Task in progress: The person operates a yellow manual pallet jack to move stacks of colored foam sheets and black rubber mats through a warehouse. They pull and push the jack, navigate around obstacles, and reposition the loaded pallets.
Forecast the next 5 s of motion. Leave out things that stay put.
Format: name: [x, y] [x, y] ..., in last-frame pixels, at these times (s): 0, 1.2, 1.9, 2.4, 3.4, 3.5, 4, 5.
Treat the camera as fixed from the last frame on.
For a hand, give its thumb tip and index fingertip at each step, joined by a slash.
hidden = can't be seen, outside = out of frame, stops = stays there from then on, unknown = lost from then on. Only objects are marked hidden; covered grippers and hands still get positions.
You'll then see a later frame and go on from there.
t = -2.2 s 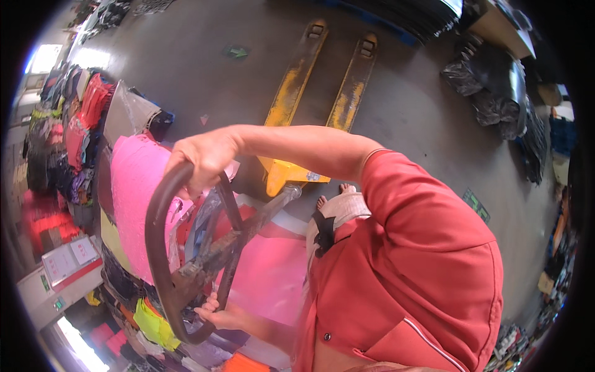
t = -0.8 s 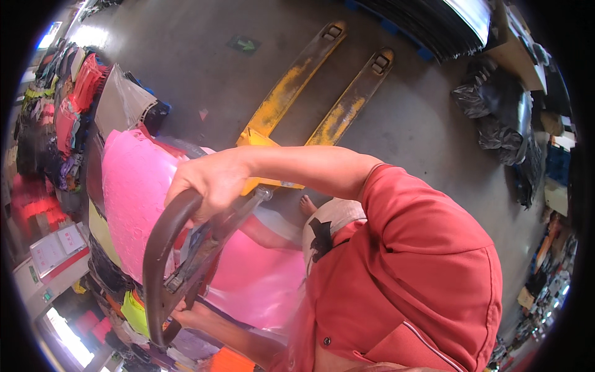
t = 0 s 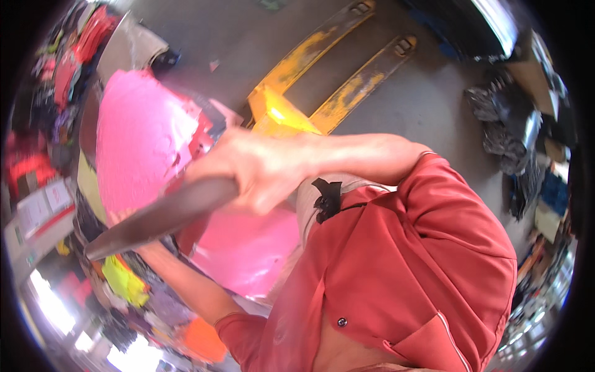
yellow manual pallet jack: [279, 113] [307, 30] [266, 19] [257, 9] outside outside outside outside
left hand: [110, 217]/[114, 210] [118, 17]/[124, 14] [139, 21]/[141, 15] [120, 23]/[126, 28] outside outside outside outside
right hand: [225, 208]/[209, 201] [194, 42]/[193, 22] [219, 43]/[215, 24] [239, 37]/[236, 11] outside outside outside outside

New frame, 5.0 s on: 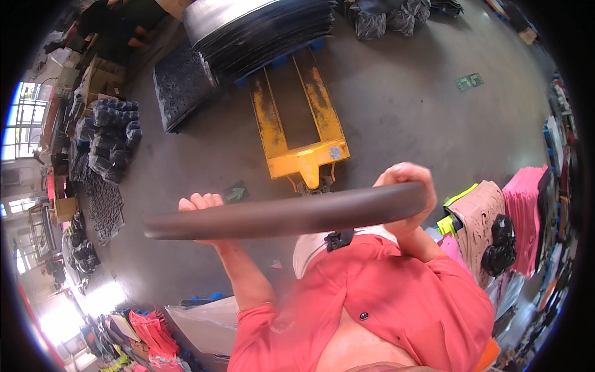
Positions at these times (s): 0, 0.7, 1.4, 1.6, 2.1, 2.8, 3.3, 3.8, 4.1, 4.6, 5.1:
yellow manual pallet jack: [308, 162] [321, 138] [297, 116] [318, 97] [404, 95] [412, 154] [469, 181] [367, 136] [436, 186] [347, 129] [408, 180]
left hand: [185, 209]/[197, 216] [265, 138]/[271, 155] [224, 84]/[231, 99] [222, 85]/[227, 99] [162, 138]/[190, 116] [362, 328]/[364, 318] [426, 267]/[414, 281] [424, 270]/[423, 275] [443, 240]/[435, 246] [423, 256]/[420, 262] [434, 250]/[432, 256]
right hand: [384, 185]/[395, 167] [464, 102]/[464, 108] [405, 32]/[400, 29] [396, 29]/[392, 26] [404, 51]/[397, 46] [466, 244]/[475, 241] [477, 230]/[481, 211] [454, 247]/[451, 243] [469, 202]/[470, 193] [447, 237]/[441, 228] [464, 215]/[464, 208]

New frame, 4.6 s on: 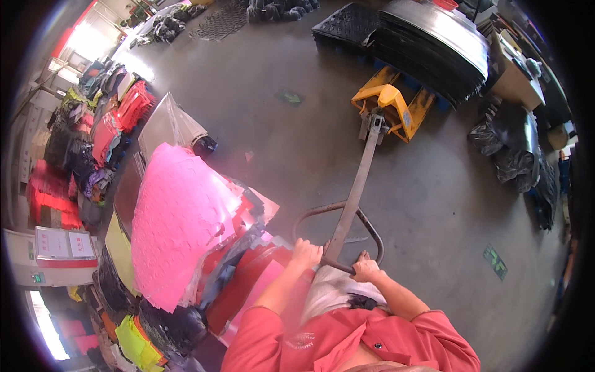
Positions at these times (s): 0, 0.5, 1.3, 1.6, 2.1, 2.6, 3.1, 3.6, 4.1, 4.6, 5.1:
yellow manual pallet jack: [388, 100] [381, 97] [395, 100] [394, 102] [406, 106] [412, 109] [406, 108] [434, 125] [414, 112] [406, 104] [423, 117]
left hand: [322, 248]/[314, 252] [343, 188]/[335, 198] [347, 180]/[338, 188] [323, 248]/[317, 252] [335, 193]/[325, 203] [336, 214]/[322, 221] [324, 249]/[317, 253] [334, 193]/[324, 200] [337, 237]/[325, 243] [332, 249]/[325, 253] [352, 190]/[340, 202]
right hand: [352, 275]/[358, 264] [392, 230]/[399, 224] [399, 226]/[405, 217] [359, 274]/[362, 271] [391, 235]/[395, 230] [380, 248]/[385, 246] [360, 274]/[362, 270] [389, 234]/[394, 229] [378, 267]/[380, 264] [369, 274]/[373, 268] [407, 227]/[411, 222]

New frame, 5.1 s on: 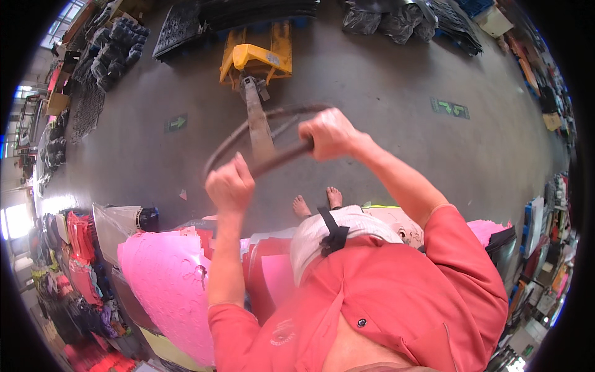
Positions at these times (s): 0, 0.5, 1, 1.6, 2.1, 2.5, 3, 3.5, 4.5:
yellow manual pallet jack: [251, 59] [250, 58] [251, 57] [262, 54] [263, 59] [252, 56] [246, 59] [246, 61] [265, 92]
left hand: [242, 166]/[243, 182] [282, 207]/[278, 218] [291, 215]/[288, 224] [266, 197]/[265, 207] [245, 161]/[244, 177] [296, 217]/[294, 224] [262, 199]/[261, 210] [284, 200]/[276, 212] [299, 220]/[294, 231]
right hand: [317, 153]/[317, 147] [334, 200]/[334, 195] [336, 206]/[335, 201] [329, 186]/[327, 182] [319, 151]/[318, 147] [339, 207]/[337, 203] [327, 186]/[327, 184] [334, 195]/[334, 192] [353, 209]/[353, 208]

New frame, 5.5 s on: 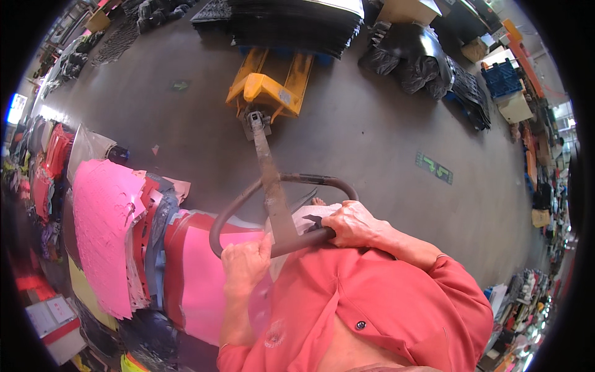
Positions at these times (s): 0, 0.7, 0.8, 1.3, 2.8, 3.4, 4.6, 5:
yellow manual pallet jack: [260, 90] [295, 145] [312, 157] [395, 212] [477, 268] [498, 260] [520, 249] [519, 260]
blue pallet stacked with black rubber mats: [296, 23] [310, 51] [313, 55] [350, 73] [388, 108] [414, 126] [462, 172] [470, 194]
left hand: [267, 236]/[257, 252] [319, 299]/[287, 306] [333, 304]/[302, 313] [404, 301]/[383, 318] [483, 278]/[477, 292] [504, 259]/[500, 271] [529, 235]/[525, 242] [536, 238]/[531, 243]
right hand: [333, 235]/[334, 226] [392, 254]/[387, 246] [401, 256]/[396, 249] [441, 251]/[440, 242] [494, 234]/[495, 232] [507, 219]/[507, 219] [527, 206]/[528, 206] [534, 211]/[535, 211]

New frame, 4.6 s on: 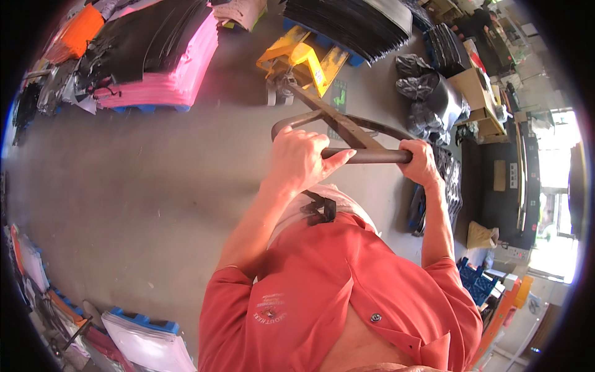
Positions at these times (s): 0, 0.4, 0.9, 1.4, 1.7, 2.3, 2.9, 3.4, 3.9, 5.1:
yellow manual pallet jack: [299, 60] [251, 140] [244, 265] [291, 371] outside outside outside outside outside outside
blue pallet stacked with black rubber mats: [351, 24] [300, 82] [296, 250] outside outside outside outside outside outside outside
left hand: [348, 154]/[316, 156] [349, 272]/[318, 258] [331, 361]/[308, 348] outside outside outside outside outside outside outside
right hand: [399, 158]/[403, 153] [403, 239]/[408, 236] [387, 324]/[391, 325] outside outside outside outside outside outside outside

